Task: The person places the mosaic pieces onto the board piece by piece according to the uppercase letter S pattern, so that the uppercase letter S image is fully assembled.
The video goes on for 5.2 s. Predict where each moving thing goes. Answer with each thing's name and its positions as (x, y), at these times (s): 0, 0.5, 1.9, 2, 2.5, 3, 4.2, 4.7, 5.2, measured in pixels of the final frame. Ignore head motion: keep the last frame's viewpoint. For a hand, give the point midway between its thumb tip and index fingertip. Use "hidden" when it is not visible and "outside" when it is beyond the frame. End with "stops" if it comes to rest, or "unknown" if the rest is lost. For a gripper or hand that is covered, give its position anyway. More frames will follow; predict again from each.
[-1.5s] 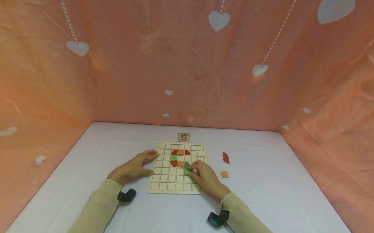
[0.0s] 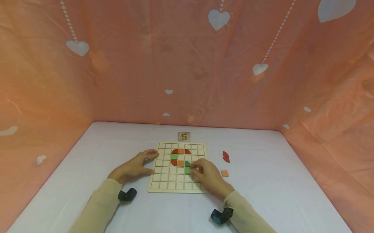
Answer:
red quarter-circle tile: (227, 159) (227, 159) (227, 159) (226, 159) (227, 158) (225, 160) (218, 158) (207, 163) (199, 169)
right hand: (188, 169) (200, 159) (223, 153) (223, 156) (225, 160) (223, 161) (213, 156) (204, 162) (194, 169)

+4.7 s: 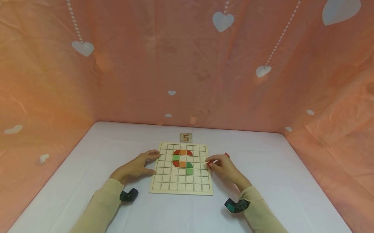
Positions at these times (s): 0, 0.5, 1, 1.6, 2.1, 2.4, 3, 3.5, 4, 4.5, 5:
red quarter-circle tile: (209, 164) (201, 171) (193, 175) (190, 178) stops
right hand: (205, 164) (196, 171) (190, 175) (187, 178) (187, 178) (187, 178) (186, 179) (185, 179) (185, 178) (186, 177) (189, 173)

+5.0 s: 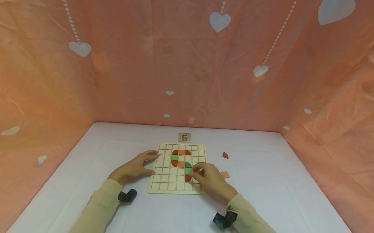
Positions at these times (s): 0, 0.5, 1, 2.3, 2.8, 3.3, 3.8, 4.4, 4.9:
orange square tile: (226, 175) (226, 175) (226, 175) (216, 165) (203, 166) (192, 172) (183, 177) stops
right hand: (188, 173) (202, 168) (220, 174) (215, 166) (202, 167) (190, 174) (181, 179) stops

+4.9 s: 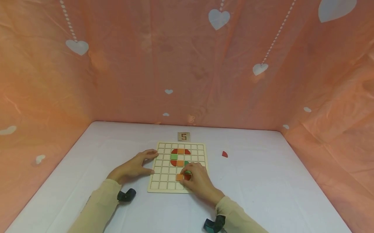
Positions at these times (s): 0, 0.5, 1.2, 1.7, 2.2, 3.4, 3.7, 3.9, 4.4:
right hand: (178, 178) (177, 179) (179, 175) (189, 165) (202, 155) (221, 156) stops

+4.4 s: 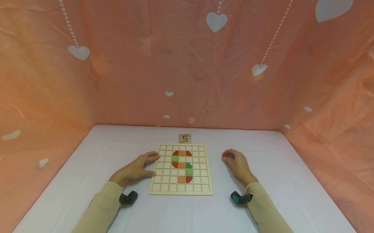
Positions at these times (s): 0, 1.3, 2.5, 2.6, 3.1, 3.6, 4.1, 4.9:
red quarter-circle tile: (224, 155) (210, 155) (186, 163) (184, 164) (174, 174) (172, 177) stops
right hand: (222, 157) (207, 154) (183, 162) (180, 163) (171, 173) (168, 176) stops

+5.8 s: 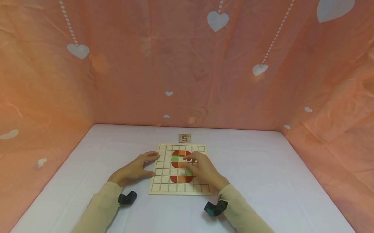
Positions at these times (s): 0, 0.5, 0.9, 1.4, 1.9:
right hand: (181, 162) (189, 156) (192, 154) (196, 152) (199, 151)

